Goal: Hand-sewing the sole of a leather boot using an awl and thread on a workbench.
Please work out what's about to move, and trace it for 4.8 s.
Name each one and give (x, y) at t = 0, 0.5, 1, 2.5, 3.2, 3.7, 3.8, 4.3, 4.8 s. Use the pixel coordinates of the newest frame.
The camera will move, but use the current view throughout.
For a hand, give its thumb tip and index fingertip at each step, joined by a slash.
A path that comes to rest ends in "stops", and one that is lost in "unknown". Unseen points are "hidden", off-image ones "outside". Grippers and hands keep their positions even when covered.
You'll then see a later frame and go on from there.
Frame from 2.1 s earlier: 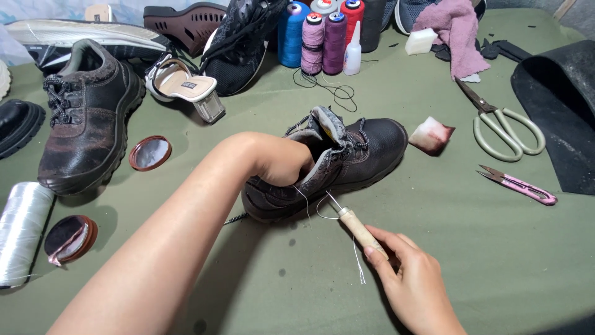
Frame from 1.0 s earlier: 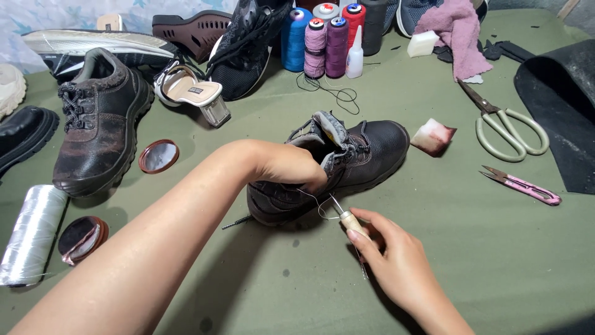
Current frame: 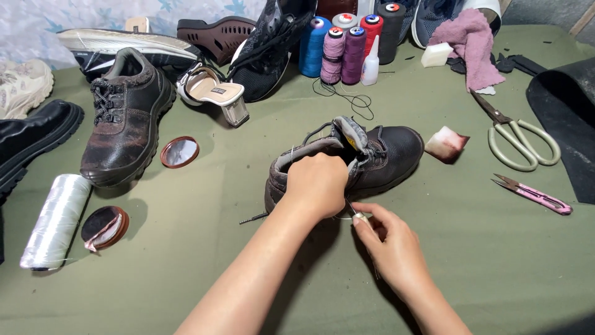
wooden-handled awl: (362, 222) hidden hidden (379, 238) (395, 233) (398, 236) (390, 235) (381, 236) (381, 235)
white stitching thread: (344, 219) (347, 221) (348, 225) (359, 222) (353, 221) (353, 221) (353, 221) (348, 208) (340, 208)
left hand: (329, 192)/(332, 186) (330, 192)/(334, 187) (324, 194)/(333, 192) (324, 183)/(333, 184) (330, 189)/(324, 181) (339, 186)/(309, 164) (338, 187)/(311, 164) (341, 186)/(311, 164) (341, 187)/(318, 164)
right hand: (357, 221)/(350, 211) (355, 232)/(351, 203) (358, 234)/(355, 205) (378, 239)/(365, 224) (394, 237)/(384, 219) (395, 241)/(384, 221) (385, 239)/(375, 221) (375, 237)/(368, 219) (374, 236)/(371, 219)

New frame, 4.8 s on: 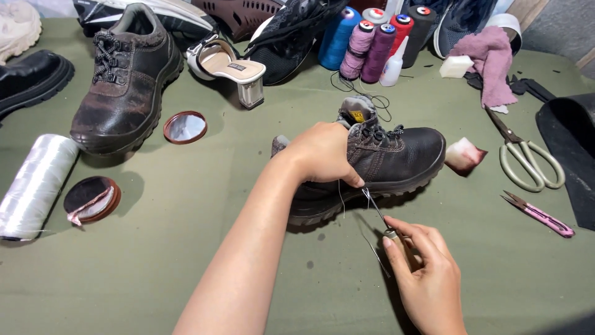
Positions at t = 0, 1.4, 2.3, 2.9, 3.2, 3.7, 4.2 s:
wooden-handled awl: (395, 241) (403, 248) (404, 251) (394, 266) (391, 256) (395, 253) (395, 250)
right hand: (388, 241)/(385, 223) (388, 245)/(387, 238) (385, 245)/(382, 233) (375, 259)/(377, 241) (374, 249)/(375, 232) (378, 244)/(375, 230) (376, 243)/(374, 228)

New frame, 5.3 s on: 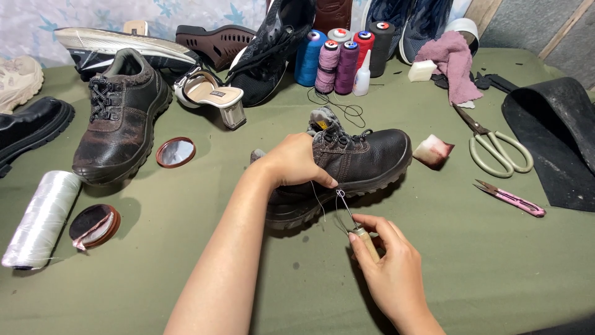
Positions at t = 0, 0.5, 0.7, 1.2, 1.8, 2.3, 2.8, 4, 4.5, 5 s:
black leather boot with yellow tongue label: (337, 170) (336, 171) (335, 170) (337, 172) (318, 179) (323, 179) (327, 180) (331, 182) (321, 184) (317, 182)
wooden-handled awl: (364, 238) (459, 209) (463, 216) (446, 225) (425, 237) stops
white stitching thread: (339, 205) (359, 203) (347, 210) (363, 168) (337, 175) (346, 176) (350, 176) (343, 165) (331, 164) (339, 174)
left hand: (334, 187)/(323, 168) (334, 187)/(321, 165) (331, 186)/(319, 166) (346, 165)/(338, 152) (295, 177)/(306, 174) (314, 198)/(314, 178) (309, 198)/(309, 181) (300, 207)/(302, 197) (301, 210)/(302, 200) (300, 213)/(302, 204)
right hand: (353, 237)/(352, 222) (447, 204)/(455, 188) (452, 214)/(454, 200) (376, 177)/(373, 167) (348, 179)/(351, 182) (357, 176)/(357, 182) (369, 170)/(368, 176) (359, 157)/(362, 168) (348, 182)/(349, 193) (350, 196)/(353, 206)

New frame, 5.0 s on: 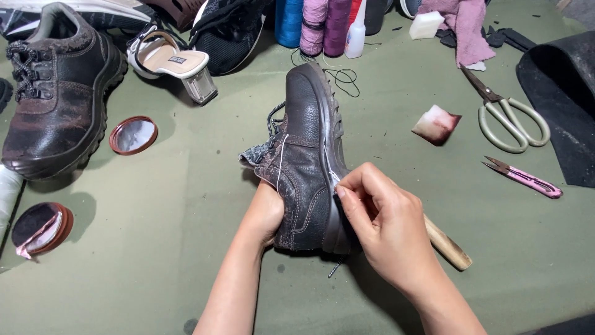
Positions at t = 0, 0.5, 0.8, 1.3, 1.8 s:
white stitching thread: (329, 164) (325, 170) (320, 172) (320, 167) (329, 173)
right hand: (343, 191)/(346, 202) (330, 204)/(336, 216) (325, 206)/(325, 208) (326, 204)/(327, 213) (351, 204)/(346, 211)

